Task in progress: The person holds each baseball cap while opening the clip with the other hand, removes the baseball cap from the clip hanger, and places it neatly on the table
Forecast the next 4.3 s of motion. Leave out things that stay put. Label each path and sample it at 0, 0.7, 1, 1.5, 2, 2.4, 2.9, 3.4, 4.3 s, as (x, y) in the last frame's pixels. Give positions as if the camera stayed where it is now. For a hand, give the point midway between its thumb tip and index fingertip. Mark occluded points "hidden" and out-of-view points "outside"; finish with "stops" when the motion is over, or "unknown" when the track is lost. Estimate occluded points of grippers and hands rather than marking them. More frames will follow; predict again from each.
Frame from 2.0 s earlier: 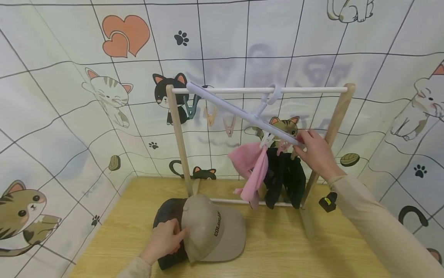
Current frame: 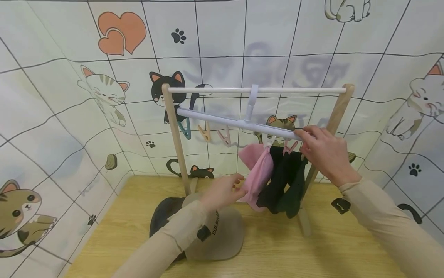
pink baseball cap: (256, 171) (255, 176) (251, 177) (245, 187) stops
left hand: (248, 185) (268, 163) (265, 162) (261, 159) (261, 162) (259, 162) (258, 162) (257, 162) (257, 165)
right hand: (302, 139) (301, 137) (300, 136) (300, 135) (301, 138) (296, 142) (273, 146) (269, 140) (267, 140)

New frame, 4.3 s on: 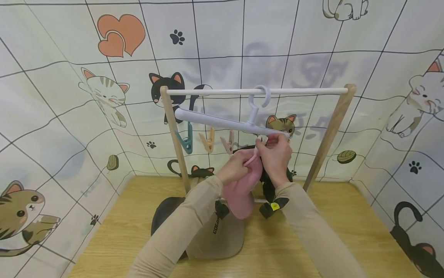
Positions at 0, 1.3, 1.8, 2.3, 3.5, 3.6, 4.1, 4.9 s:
pink baseball cap: (242, 186) (240, 201) (234, 203) (231, 214) (231, 222) (231, 221) (227, 226) (227, 226)
left hand: (257, 164) (242, 172) (235, 174) (232, 185) (212, 205) (209, 205) (199, 205) (197, 206)
right hand: (266, 139) (260, 136) (263, 138) (264, 138) (264, 143) (265, 144) (285, 144) (281, 140)

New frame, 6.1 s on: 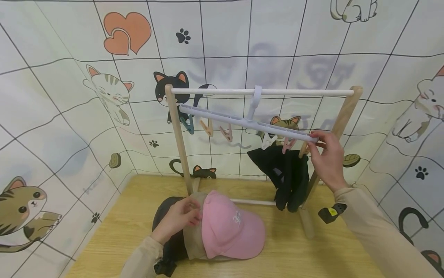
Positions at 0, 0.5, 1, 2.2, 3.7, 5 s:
lavender clip hanger: (248, 124) (243, 125) (242, 126) (241, 125) stops
black baseball cap: (275, 170) (275, 170) (275, 170) (268, 179) (270, 188) (268, 188)
left hand: (202, 209) (211, 203) (245, 189) (274, 166) stops
right hand: (313, 139) (311, 137) (311, 137) (308, 136) (282, 148) (284, 146)

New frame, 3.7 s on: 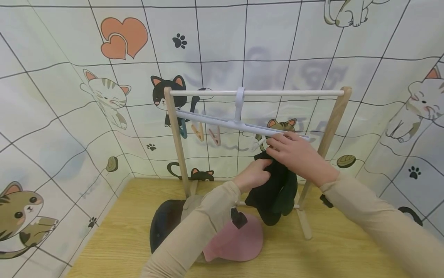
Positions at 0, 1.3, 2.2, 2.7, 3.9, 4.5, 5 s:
lavender clip hanger: (237, 126) (236, 124) (232, 124) (236, 125) (236, 125) (241, 125) (246, 125)
black baseball cap: (267, 189) (265, 190) (263, 190) (258, 204) (235, 214) (235, 222) (239, 229)
left hand: (274, 167) (271, 167) (271, 167) (261, 177) (233, 194) (224, 202) (222, 214)
right hand: (278, 149) (280, 148) (278, 141) (279, 141) (288, 137) (301, 131) (314, 127)

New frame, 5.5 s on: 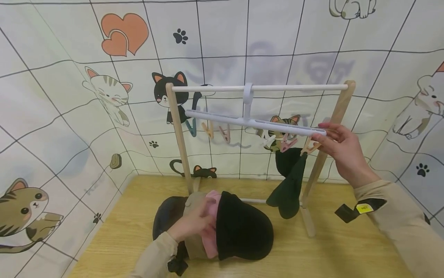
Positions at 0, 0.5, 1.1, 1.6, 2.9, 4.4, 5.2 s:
dark green NY baseball cap: (289, 182) (289, 182) (289, 182) (289, 182) (279, 209) (276, 219) (269, 231)
left hand: (217, 211) (220, 200) (243, 194) (269, 188) (286, 185) (282, 191) (277, 200)
right hand: (320, 131) (323, 133) (325, 140) (317, 146) (304, 156) (298, 176) (298, 173)

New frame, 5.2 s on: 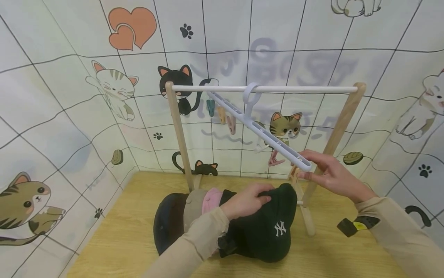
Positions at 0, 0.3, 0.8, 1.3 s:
dark green NY baseball cap: (268, 222) (261, 220) (256, 217) (252, 216)
left hand: (278, 196) (270, 193) (257, 189) (249, 195)
right hand: (299, 170) (299, 170) (309, 161) (312, 177)

